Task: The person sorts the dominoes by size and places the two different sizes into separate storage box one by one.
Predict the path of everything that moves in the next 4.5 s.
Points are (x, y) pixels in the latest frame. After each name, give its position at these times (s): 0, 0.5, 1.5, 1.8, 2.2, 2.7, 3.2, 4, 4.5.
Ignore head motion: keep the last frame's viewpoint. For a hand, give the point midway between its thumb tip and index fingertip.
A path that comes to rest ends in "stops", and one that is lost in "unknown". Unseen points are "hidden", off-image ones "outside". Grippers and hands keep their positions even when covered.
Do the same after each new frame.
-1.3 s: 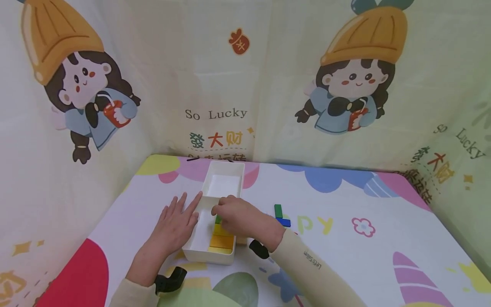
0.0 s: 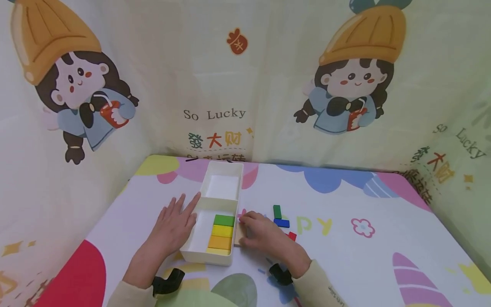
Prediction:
large plain wooden domino: (239, 235) (240, 234) (244, 233) (245, 233) (246, 228) (249, 218) (243, 210) (211, 223) (202, 231)
right hand: (238, 234) (235, 237) (236, 237) (237, 240) (240, 234) (244, 221) (237, 214) (204, 227) (196, 237)

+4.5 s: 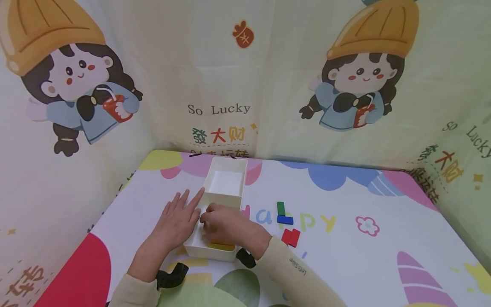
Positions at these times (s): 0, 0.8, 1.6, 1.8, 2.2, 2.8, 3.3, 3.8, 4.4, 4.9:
small dark green domino: (281, 208) (281, 208) (281, 208) (281, 208) (281, 208) (282, 211) (281, 215) (274, 213) (269, 212) (268, 212)
right hand: (200, 234) (200, 236) (236, 221) (252, 217) (277, 207) (277, 217) (275, 219) (270, 216) stops

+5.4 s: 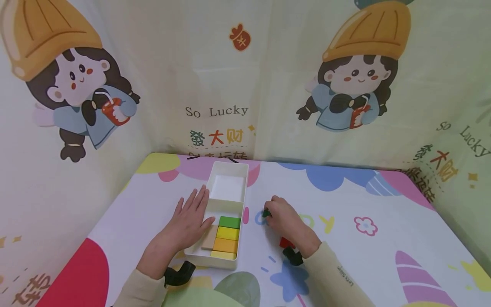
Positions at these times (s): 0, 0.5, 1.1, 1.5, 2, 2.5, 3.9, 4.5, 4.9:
small dark green domino: (266, 213) (262, 198) (242, 185) (228, 188) (226, 195) (225, 196) hidden hidden hidden
right hand: (265, 217) (260, 202) (240, 188) (225, 192) (223, 200) (226, 204) (258, 205) (280, 222) (280, 225)

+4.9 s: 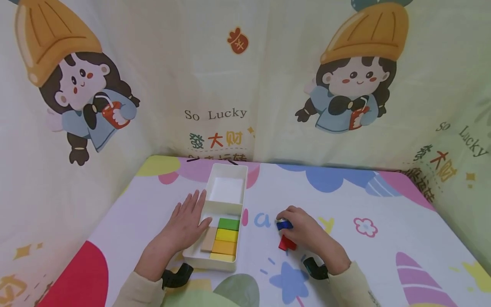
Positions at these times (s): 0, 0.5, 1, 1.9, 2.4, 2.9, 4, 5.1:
small blue domino: (284, 225) (283, 223) (287, 219) (288, 216) (287, 216) (281, 207) (257, 183) (228, 189)
right hand: (280, 228) (279, 227) (283, 222) (286, 220) (285, 219) (277, 210) (251, 188) (224, 192)

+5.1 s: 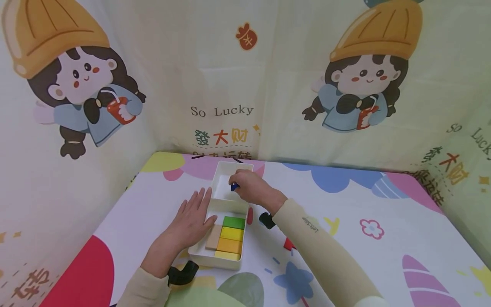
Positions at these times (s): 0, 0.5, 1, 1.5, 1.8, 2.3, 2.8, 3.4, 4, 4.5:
small blue domino: (234, 187) (234, 192) (234, 195) (233, 195) (236, 197) (242, 201) stops
right hand: (230, 190) (232, 195) (232, 198) (230, 198) (229, 197) (234, 187) (247, 195) (266, 209) (281, 230) (283, 246)

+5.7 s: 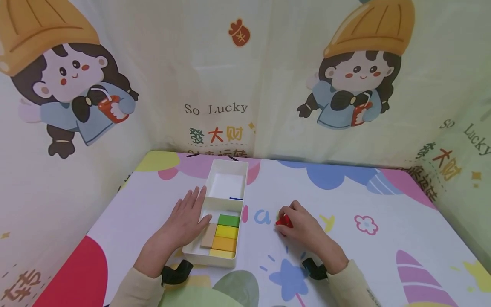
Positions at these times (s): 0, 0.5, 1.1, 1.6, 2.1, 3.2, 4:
small red domino: (287, 221) (291, 217) (289, 217) (287, 218) (283, 212) (277, 211) (253, 181)
small red domino: (281, 223) (284, 232) stops
right hand: (279, 227) (287, 220) (288, 222) (285, 223) (280, 217) (275, 217) (250, 187)

